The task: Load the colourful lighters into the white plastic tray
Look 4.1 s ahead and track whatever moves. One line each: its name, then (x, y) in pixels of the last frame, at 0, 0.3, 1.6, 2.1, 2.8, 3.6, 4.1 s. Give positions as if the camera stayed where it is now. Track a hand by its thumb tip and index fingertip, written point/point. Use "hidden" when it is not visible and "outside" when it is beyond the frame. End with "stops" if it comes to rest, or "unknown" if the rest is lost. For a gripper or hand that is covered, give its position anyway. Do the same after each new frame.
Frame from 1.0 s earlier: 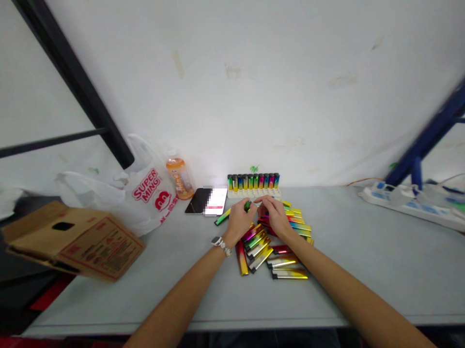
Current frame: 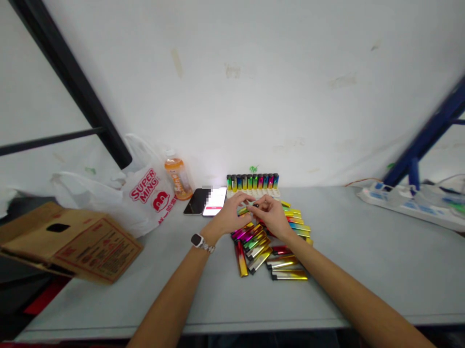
green and gold lighter: (245, 208) (245, 208) (230, 186) hidden hidden hidden (230, 184)
green and gold lighter: hidden hidden (243, 211) (250, 197) (234, 185) stops
left hand: (249, 214)/(258, 202) (252, 212)/(251, 213) (235, 181)/(236, 178) (252, 193)/(253, 188) (229, 184)/(233, 184) (225, 183)/(231, 181) (204, 193)/(215, 186)
right hand: (250, 207)/(257, 207) (250, 206)/(257, 208) (249, 207)/(251, 217) (246, 204)/(246, 208) (251, 202)/(251, 208) (240, 207)/(239, 209) (229, 218)/(223, 215)

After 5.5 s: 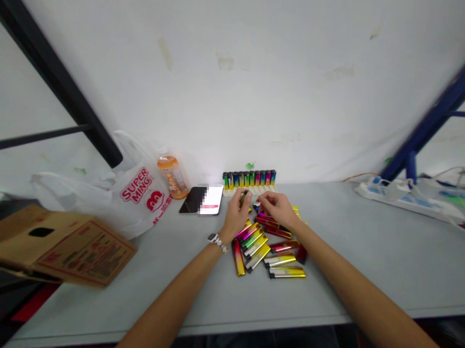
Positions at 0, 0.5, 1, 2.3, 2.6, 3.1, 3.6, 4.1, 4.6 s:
green and gold lighter: (243, 198) (243, 203) (240, 203) (244, 203) (236, 183) stops
blue and gold lighter: (230, 211) (230, 211) (230, 211) (230, 211) (230, 211) (230, 211) (230, 208) (236, 203) (233, 197)
left hand: (250, 194)/(251, 199) (241, 194)/(247, 211) (229, 189)/(246, 209) unknown
right hand: (258, 198)/(258, 206) (255, 205)/(256, 213) (253, 207)/(254, 216) (247, 200)/(248, 196) (240, 182)/(240, 177) (234, 181)/(233, 180) (238, 186)/(233, 175) (252, 198)/(249, 195) (253, 200)/(250, 199)

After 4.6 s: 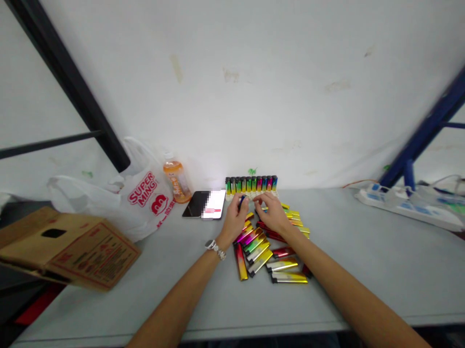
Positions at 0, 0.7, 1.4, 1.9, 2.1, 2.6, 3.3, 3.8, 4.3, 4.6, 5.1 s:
blue and gold lighter: (241, 201) (241, 207) (233, 203) (235, 205) (240, 208) (242, 208) (241, 208) (241, 186) stops
magenta and gold lighter: hidden hidden hidden hidden hidden hidden (243, 219) (243, 219) (234, 208) stops
silver and gold lighter: (290, 278) (290, 278) (275, 261) (270, 249) stops
silver and gold lighter: (283, 265) (283, 265) (270, 255) (266, 243) stops
left hand: (248, 199)/(248, 203) (249, 205)/(246, 214) (242, 195)/(237, 211) (245, 199)/(241, 212) (248, 202)/(244, 214) (248, 205)/(247, 215) (231, 196)/(243, 209) (231, 197)/(236, 207) (234, 207)/(235, 209) (236, 211)/(236, 209) (235, 211)/(235, 208)
right hand: (257, 204)/(253, 203) (254, 189)/(251, 189) (251, 210)/(250, 205) (254, 198)/(252, 196) (258, 202)/(254, 201) (255, 207)/(250, 206) (245, 207)/(250, 203) (241, 183)/(245, 183) (240, 182)/(243, 182) (242, 182)/(245, 183) (243, 182)/(246, 182)

